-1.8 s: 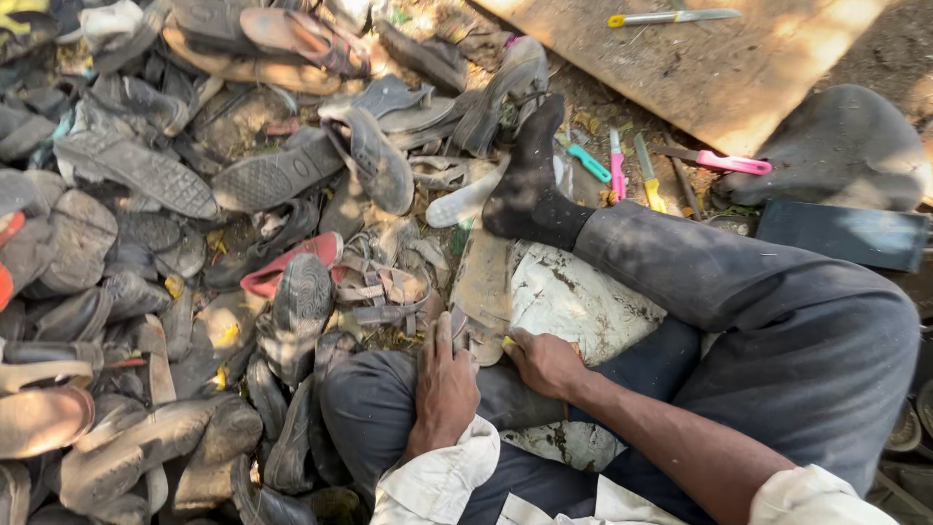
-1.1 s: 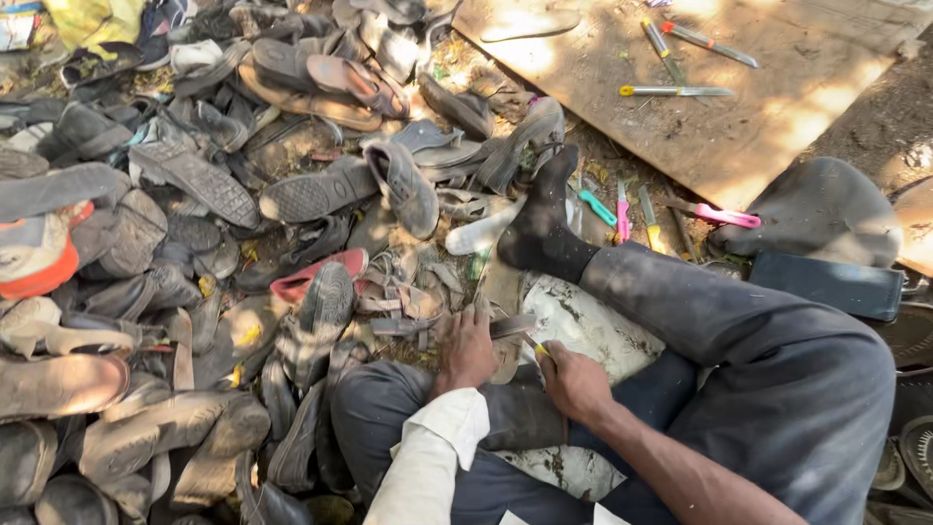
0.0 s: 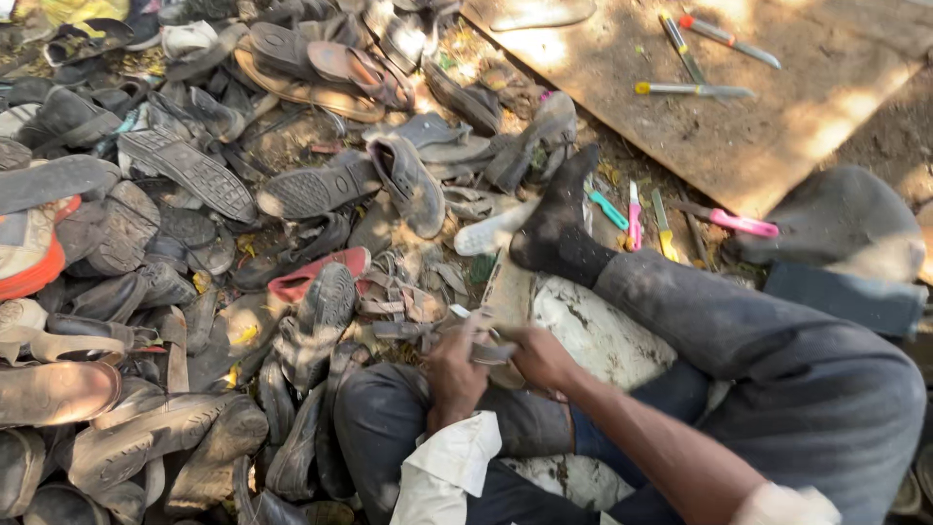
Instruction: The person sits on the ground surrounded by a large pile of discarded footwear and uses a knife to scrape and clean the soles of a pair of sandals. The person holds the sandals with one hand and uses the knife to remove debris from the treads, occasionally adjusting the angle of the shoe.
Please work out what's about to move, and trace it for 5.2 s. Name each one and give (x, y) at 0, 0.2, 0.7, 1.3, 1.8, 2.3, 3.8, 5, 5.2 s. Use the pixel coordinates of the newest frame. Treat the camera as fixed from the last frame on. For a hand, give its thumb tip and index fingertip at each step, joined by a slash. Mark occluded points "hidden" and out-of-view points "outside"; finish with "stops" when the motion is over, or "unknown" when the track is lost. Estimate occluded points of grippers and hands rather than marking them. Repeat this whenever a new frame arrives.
yellow-handled knife: hidden hidden (538, 341) (616, 305) (704, 265) (624, 288) (584, 338) (530, 316) (537, 321)
tan sandal sole: (506, 309) (487, 321) (490, 316) (896, 326) hidden hidden hidden hidden hidden
grey-brown sandal strap: (488, 350) (408, 333) (434, 323) (422, 307) (520, 339) hidden hidden hidden hidden
dusty grey strapped sandal: (408, 184) (408, 184) (408, 184) (408, 184) (408, 184) (408, 184) (506, 284) (511, 287) (517, 289)
left hand: (490, 339)/(473, 310) (378, 321)/(367, 313) (447, 313)/(441, 312) (435, 315)/(430, 298) (505, 346)/(522, 333) outside (513, 309)/(506, 307) (515, 302)/(509, 298) (515, 302)/(508, 296)
right hand: (513, 346)/(493, 328) (518, 386)/(505, 371) (519, 344)/(526, 356) (742, 328)/(739, 329) (665, 279)/(661, 283) (607, 310)/(619, 316) (606, 357)/(615, 352) (538, 329)/(544, 332) (552, 347)/(557, 348)

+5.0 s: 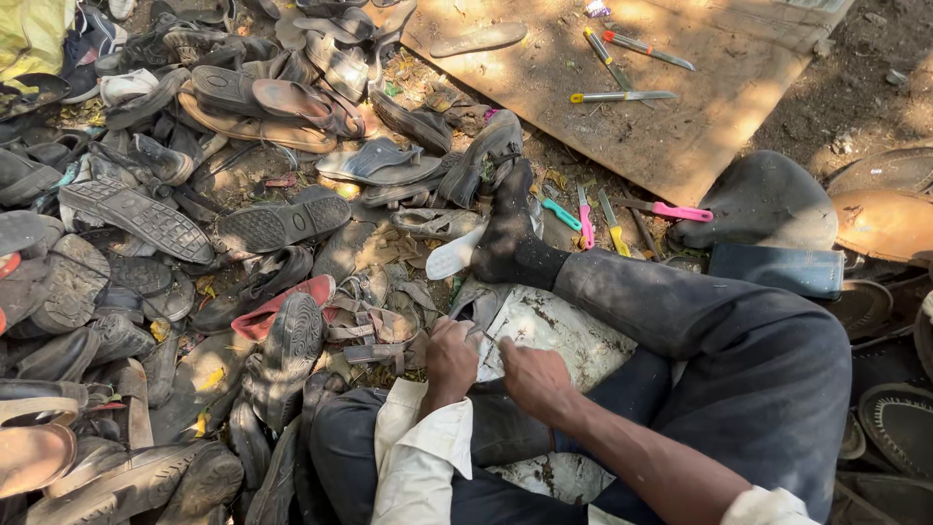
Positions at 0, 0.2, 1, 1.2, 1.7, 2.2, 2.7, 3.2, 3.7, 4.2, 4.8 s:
yellow-handled knife: (496, 343) (504, 345) (518, 387) (505, 360) (504, 382) (565, 381) (552, 379) (543, 376) (554, 385) (533, 332) (522, 392)
dusty grey strapped sandal: (475, 315) (481, 316) (496, 330) (492, 321) (488, 318) (540, 329) (544, 322) (539, 322) (530, 324) (508, 314) (495, 318)
left hand: (480, 330)/(474, 327) (480, 330)/(472, 325) (503, 327)/(503, 321) (489, 322)/(488, 315) (494, 346)/(486, 344) (564, 325)/(552, 321) (554, 308)/(543, 308) (551, 302)/(543, 295) (528, 338)/(527, 342) (519, 324)/(509, 325) (502, 306)/(493, 316)
right hand: (506, 354)/(512, 356) (521, 370)/(527, 370) (523, 407)/(529, 403) (504, 360)/(508, 369) (504, 395)/(505, 404) (562, 377)/(568, 382) (552, 403)/(559, 397) (541, 390)/(549, 388) (552, 388)/(555, 391) (530, 338)/(532, 336) (526, 406)/(533, 399)

